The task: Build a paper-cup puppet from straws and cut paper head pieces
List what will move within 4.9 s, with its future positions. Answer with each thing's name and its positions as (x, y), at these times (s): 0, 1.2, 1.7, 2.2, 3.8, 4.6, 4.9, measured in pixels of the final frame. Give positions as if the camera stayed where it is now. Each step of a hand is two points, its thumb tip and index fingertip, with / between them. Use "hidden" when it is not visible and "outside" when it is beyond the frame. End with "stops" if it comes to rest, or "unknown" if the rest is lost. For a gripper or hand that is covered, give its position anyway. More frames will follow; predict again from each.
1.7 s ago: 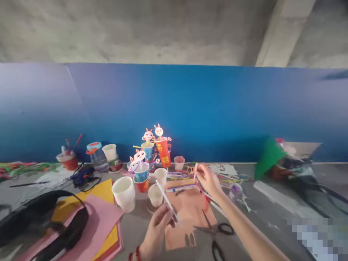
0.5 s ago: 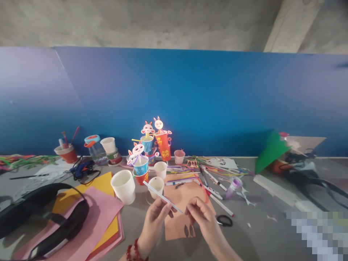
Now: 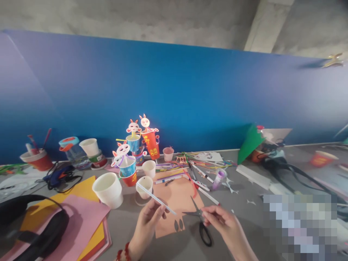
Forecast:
white straw: (156, 199) (160, 204) (158, 203) (162, 205) hidden (156, 190) (158, 190)
pair of yellow straws: hidden hidden hidden hidden (169, 159) (175, 189) (172, 205)
left hand: (163, 205)/(165, 208) (167, 210)/(168, 214) (167, 210)/(168, 214) (167, 215)/(168, 215) unknown

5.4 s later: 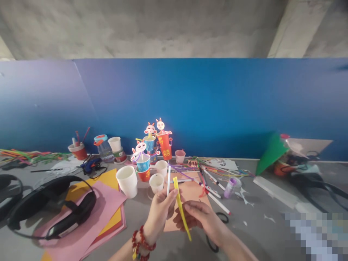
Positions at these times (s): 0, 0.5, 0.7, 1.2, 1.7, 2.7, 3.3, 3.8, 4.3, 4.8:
white straw: (168, 187) (164, 184) (165, 185) (164, 185) (173, 191) (177, 192) (179, 198) (179, 202) (181, 205) (179, 205)
pair of yellow straws: (181, 207) (178, 203) (180, 206) (202, 216) (179, 215) (180, 219) (184, 215) (185, 208) (189, 211) (189, 207)
left hand: (178, 188)/(181, 200) (174, 185)/(178, 197) (174, 186)/(177, 199) (173, 190)/(173, 202) (179, 196)/(187, 203) (186, 201)/(189, 209) (189, 206)/(190, 214) (187, 211)/(194, 221) (189, 215)/(188, 230) (185, 217)/(185, 227)
right hand: (185, 205)/(178, 213) (190, 230)/(181, 218) (194, 231)/(185, 226) (202, 182)/(203, 188) (179, 194)/(178, 198) (180, 187)/(183, 198) (187, 183)/(184, 188) (193, 179)/(188, 183) (192, 179)/(188, 185) (194, 177)/(191, 182)

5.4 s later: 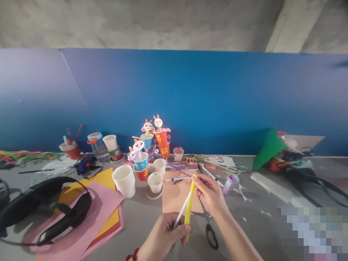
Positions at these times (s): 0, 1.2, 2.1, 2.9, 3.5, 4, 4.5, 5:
white straw: (182, 210) (162, 195) (170, 188) (173, 189) (177, 193) (186, 199) (188, 203) (189, 204)
pair of yellow straws: (189, 207) (180, 203) (176, 213) (173, 215) (173, 221) (175, 227) (173, 227) (172, 226)
black-handled scissors: (210, 224) (210, 224) (210, 224) (212, 223) (221, 222) (209, 229) (210, 230) (206, 226)
left hand: (192, 225)/(190, 234) (177, 196)/(183, 199) (177, 192)/(180, 201) (179, 196)/(183, 202) (182, 200)/(187, 208) (189, 209)/(194, 219) (188, 214)/(194, 223) (187, 215)/(192, 224)
right hand: (194, 176)/(189, 181) (190, 227)/(182, 216) (179, 238)/(172, 235) (223, 233)/(219, 223) (217, 231)/(223, 232) (212, 235)/(214, 244) (210, 232)/(214, 245) (206, 230)/(210, 242)

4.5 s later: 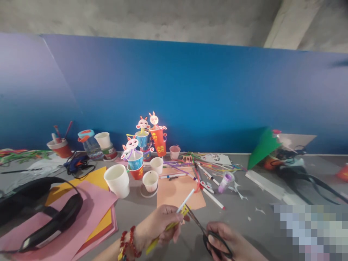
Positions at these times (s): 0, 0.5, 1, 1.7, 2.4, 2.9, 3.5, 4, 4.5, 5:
white straw: (184, 203) (184, 204) (184, 203) (183, 202) (183, 202) (183, 202) (182, 199) (185, 199) (183, 196) (179, 195)
pair of yellow straws: (168, 228) (167, 227) (166, 224) (166, 224) (166, 225) (165, 226) (166, 222) stops
black-handled scissors: (206, 233) (202, 229) (202, 228) (202, 229) (201, 231) (200, 231) (199, 226) (201, 224) (205, 220) (210, 220)
left hand: (183, 215)/(189, 224) (183, 216)/(187, 225) (182, 214)/(186, 226) (182, 211)/(186, 225) (182, 213)/(187, 227) (181, 213)/(185, 226) (184, 208)/(187, 224) (184, 209)/(187, 225) (184, 206)/(187, 222) (180, 204)/(186, 216)
right hand: (205, 233)/(209, 245) (201, 231)/(205, 242) (203, 225)/(205, 242) (201, 226)/(203, 243) (201, 226)/(201, 244) (200, 225)/(202, 243) (200, 228)/(204, 237) (200, 225)/(204, 235) (204, 220)/(209, 231) (206, 227)/(218, 230)

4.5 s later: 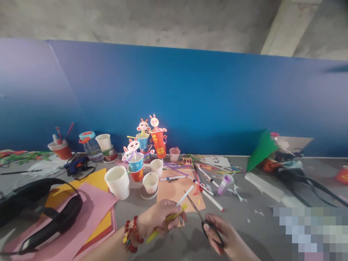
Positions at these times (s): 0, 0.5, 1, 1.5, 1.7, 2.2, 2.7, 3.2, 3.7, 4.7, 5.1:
white straw: (183, 198) (179, 197) (174, 195) (173, 201) (175, 203) (177, 203) (176, 203) (166, 195) (167, 194) (180, 203) (177, 216)
pair of yellow straws: (167, 221) (167, 222) (168, 222) (171, 224) (173, 228) (179, 217) (179, 216) (173, 204) (179, 211) (176, 216) (176, 221)
left hand: (184, 207)/(187, 224) (180, 205)/(186, 218) (177, 200)/(183, 208) (176, 201)/(184, 214) (177, 204)/(185, 215) (180, 209)/(186, 218) (182, 212)/(184, 221) (173, 202)/(172, 209) (169, 197)/(171, 210) (179, 209)/(183, 221) (180, 209)/(185, 221)
right hand: (203, 222)/(209, 233) (206, 229)/(218, 232) (204, 215)/(207, 215) (174, 199)/(179, 203) (176, 201)/(181, 206) (183, 194)/(188, 198) (186, 190)/(189, 196) (177, 217)/(170, 220) (183, 211)/(178, 210) (178, 201)/(184, 202) (177, 204)/(181, 205)

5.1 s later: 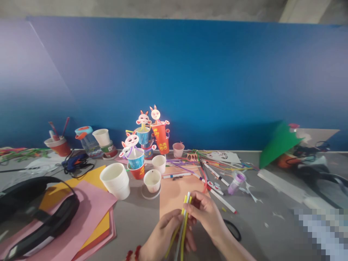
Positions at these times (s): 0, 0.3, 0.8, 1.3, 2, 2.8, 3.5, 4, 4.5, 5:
white straw: (183, 220) (182, 225) (182, 227) (182, 228) (182, 226) (182, 226) (181, 219) (182, 220) (181, 220) (174, 214)
pair of yellow straws: (181, 226) (180, 230) (181, 233) (180, 233) (180, 233) (180, 232) (179, 229) (181, 226) (181, 226) (173, 222)
left hand: (185, 212)/(191, 226) (186, 213)/(192, 226) (186, 214)/(193, 224) (185, 212)/(193, 219) (186, 214)/(194, 218) (186, 212)/(195, 219) (185, 212)/(190, 222) (187, 215)/(191, 221) (188, 214)/(190, 225) (179, 207)/(183, 215)
right hand: (182, 207)/(187, 207) (181, 208)/(185, 210) (181, 210)/(182, 216) (181, 206)/(182, 216) (181, 206)/(182, 214) (181, 208)/(181, 217) (180, 205)/(178, 215) (181, 204)/(181, 217) (178, 205)/(177, 214) (247, 171)/(244, 168)

